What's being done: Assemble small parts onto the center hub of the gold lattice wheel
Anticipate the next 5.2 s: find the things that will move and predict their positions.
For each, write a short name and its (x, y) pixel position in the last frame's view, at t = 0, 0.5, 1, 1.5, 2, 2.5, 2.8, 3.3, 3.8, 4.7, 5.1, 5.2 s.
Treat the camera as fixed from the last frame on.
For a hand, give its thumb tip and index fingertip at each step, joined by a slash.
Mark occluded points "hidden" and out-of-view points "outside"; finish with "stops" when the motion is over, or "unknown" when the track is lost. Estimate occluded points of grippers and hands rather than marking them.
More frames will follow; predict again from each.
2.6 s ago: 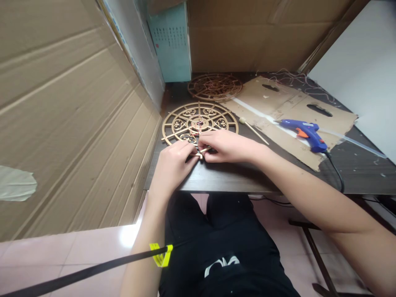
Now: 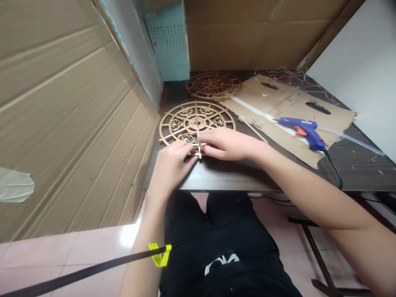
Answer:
right hand: (203, 150)/(208, 153) (206, 150)/(208, 154) (208, 157)/(206, 159) (202, 159)/(210, 158) (204, 157)/(215, 157) (206, 154)/(208, 156) (208, 154)/(203, 156) (208, 156)/(205, 158) (206, 153)/(205, 157) (205, 155)/(206, 157) (205, 157)/(211, 154) (206, 160)/(213, 155)

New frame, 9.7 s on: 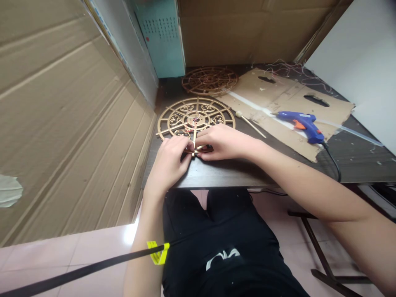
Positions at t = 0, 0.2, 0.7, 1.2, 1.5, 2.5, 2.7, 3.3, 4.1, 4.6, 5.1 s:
left hand: (189, 154)/(193, 153) (189, 154)/(193, 154) (189, 153)/(189, 157) stops

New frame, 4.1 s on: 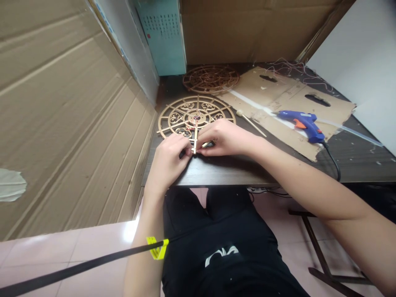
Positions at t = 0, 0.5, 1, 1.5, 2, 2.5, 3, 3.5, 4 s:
right hand: (202, 149)/(200, 155) (201, 148)/(201, 153) (200, 150)/(198, 151) (199, 140)/(199, 139) (193, 142)/(203, 148) (196, 130)/(211, 135) (204, 127)/(214, 134) (204, 127)/(216, 133) (203, 130)/(213, 134)

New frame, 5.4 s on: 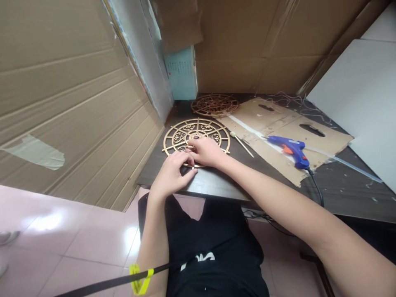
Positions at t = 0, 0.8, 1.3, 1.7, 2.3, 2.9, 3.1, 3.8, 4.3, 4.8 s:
left hand: (195, 169)/(192, 169) (196, 172)/(192, 169) (192, 169)/(192, 168) (191, 169)/(194, 170) (191, 168)/(192, 170) (187, 154)/(186, 161) (167, 139)/(171, 159) (180, 149)/(179, 152) stops
right hand: (188, 151)/(192, 154) (187, 152)/(191, 154) (188, 152)/(191, 154) (187, 152)/(190, 154) (188, 151)/(189, 152) (188, 150)/(190, 152) (189, 150)/(190, 152) (188, 150)/(190, 153) (183, 152)/(180, 151) (182, 151)/(181, 152)

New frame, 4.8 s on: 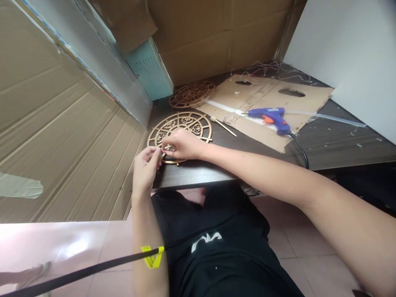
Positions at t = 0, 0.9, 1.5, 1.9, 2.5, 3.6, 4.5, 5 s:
left hand: (163, 149)/(164, 152) (163, 148)/(163, 151) (165, 152)/(162, 153) (163, 152)/(162, 152) (156, 157)/(155, 161) (161, 151)/(160, 150) stops

